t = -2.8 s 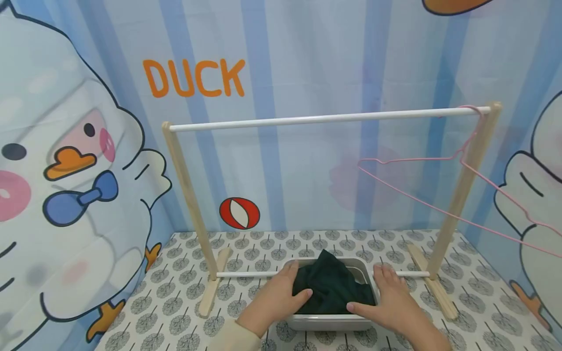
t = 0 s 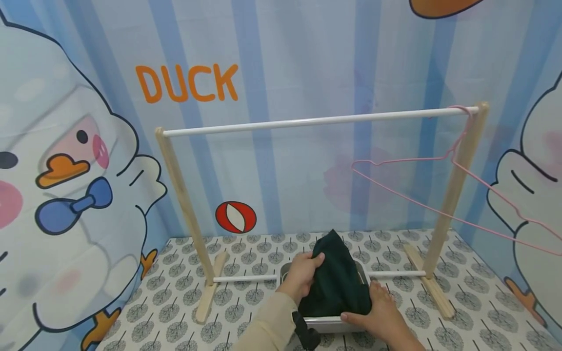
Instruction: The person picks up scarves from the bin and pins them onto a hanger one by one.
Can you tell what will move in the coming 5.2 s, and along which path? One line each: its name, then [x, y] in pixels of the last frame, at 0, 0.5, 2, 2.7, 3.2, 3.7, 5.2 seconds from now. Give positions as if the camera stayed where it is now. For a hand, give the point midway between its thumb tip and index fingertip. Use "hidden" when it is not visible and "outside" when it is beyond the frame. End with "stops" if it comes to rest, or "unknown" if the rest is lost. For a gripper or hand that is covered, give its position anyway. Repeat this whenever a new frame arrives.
dark green scarf: [335, 280] [333, 269] [325, 240] [325, 239] [325, 241] stops
pink wire hanger: [450, 179] [450, 179] [450, 179] [450, 179] [450, 179] [448, 181] [440, 165]
left hand: [321, 248] [322, 231] [308, 180] [310, 180] [309, 184] [310, 186] [312, 187]

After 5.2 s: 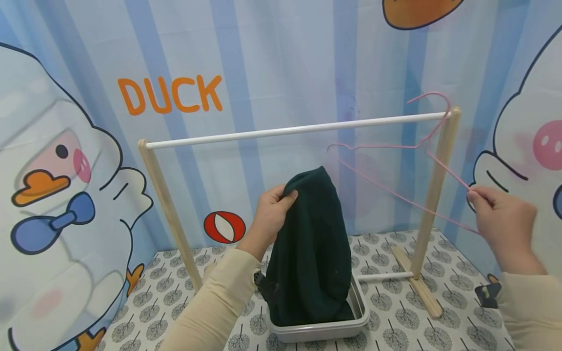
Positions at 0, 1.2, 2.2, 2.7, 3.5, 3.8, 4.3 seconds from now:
dark green scarf: [311, 251] [314, 243] [306, 250] [307, 270] [305, 283] stops
pink wire hanger: [421, 168] [355, 236] [331, 249] [325, 250] [324, 251] [323, 252] [328, 252]
left hand: [297, 194] [298, 181] [288, 188] [288, 227] [279, 249] [271, 241] [271, 250]
right hand: [455, 190] [382, 248] [356, 262] [355, 265] [357, 270] stops

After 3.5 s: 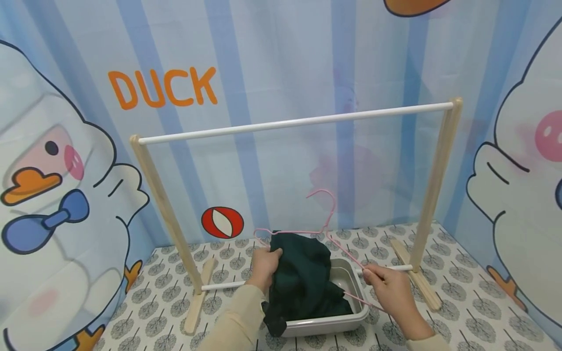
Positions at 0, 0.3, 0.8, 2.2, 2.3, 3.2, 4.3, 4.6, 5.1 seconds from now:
left hand: [278, 244] [269, 237] [270, 246] [265, 241] [265, 242] [271, 240] [326, 277] [326, 279] [319, 253]
right hand: [356, 265] [356, 266] [359, 264] [364, 268] [364, 267] [367, 272] [362, 266] [360, 267] [355, 269]

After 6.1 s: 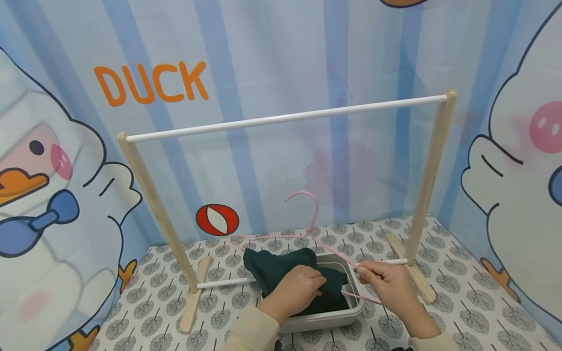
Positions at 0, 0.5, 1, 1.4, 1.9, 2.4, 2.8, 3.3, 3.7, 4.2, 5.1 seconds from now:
dark green scarf: [295, 280] [299, 281] [302, 280] [300, 279] [299, 278] [300, 274] [303, 278] [302, 277] [302, 272] [300, 269] [302, 275]
pink wire hanger: [308, 250] [305, 252] [300, 253] [304, 250] [304, 245] [296, 242] [300, 233] stops
left hand: [321, 280] [320, 260] [321, 253] [331, 269] [329, 276] [323, 237] [333, 253] [322, 257] [311, 239] [316, 234] [323, 256]
right hand: [350, 263] [347, 266] [343, 267] [346, 264] [348, 262] [340, 255] [343, 244] stops

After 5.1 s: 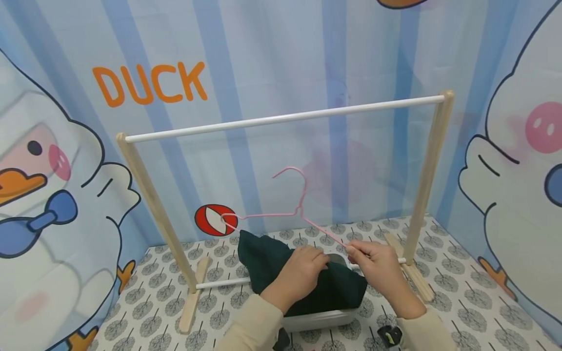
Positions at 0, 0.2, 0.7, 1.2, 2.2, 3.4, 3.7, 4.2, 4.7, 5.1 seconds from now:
pink wire hanger: [298, 230] [297, 231] [293, 229] [306, 217] [312, 220] [313, 220] [305, 227] [299, 228] [288, 224] [299, 214]
left hand: [322, 256] [315, 241] [319, 232] [302, 240] [251, 221] [273, 236] [284, 243] [314, 258] [313, 238] [273, 228]
right hand: [340, 243] [340, 244] [337, 243] [347, 232] [355, 236] [356, 233] [351, 236] [345, 237] [333, 234] [344, 224]

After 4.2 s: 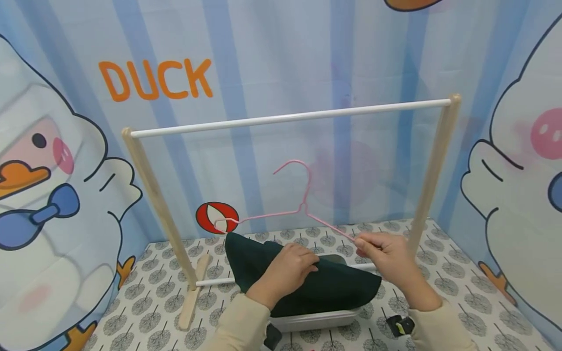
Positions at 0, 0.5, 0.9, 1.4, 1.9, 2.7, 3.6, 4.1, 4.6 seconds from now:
dark green scarf: [299, 278] [301, 277] [308, 274] [310, 270] [311, 271] [311, 263] [313, 267] [314, 272] [314, 272]
pink wire hanger: [302, 228] [291, 224] [302, 214] [314, 209] [317, 211] [326, 195] [315, 196] [309, 201] [308, 204]
left hand: [316, 258] [316, 238] [276, 227] [250, 231] [247, 216] [245, 220] [279, 224] [283, 231] [279, 239]
right hand: [348, 238] [336, 235] [347, 224] [357, 221] [362, 223] [370, 207] [364, 205] [360, 208] [358, 211]

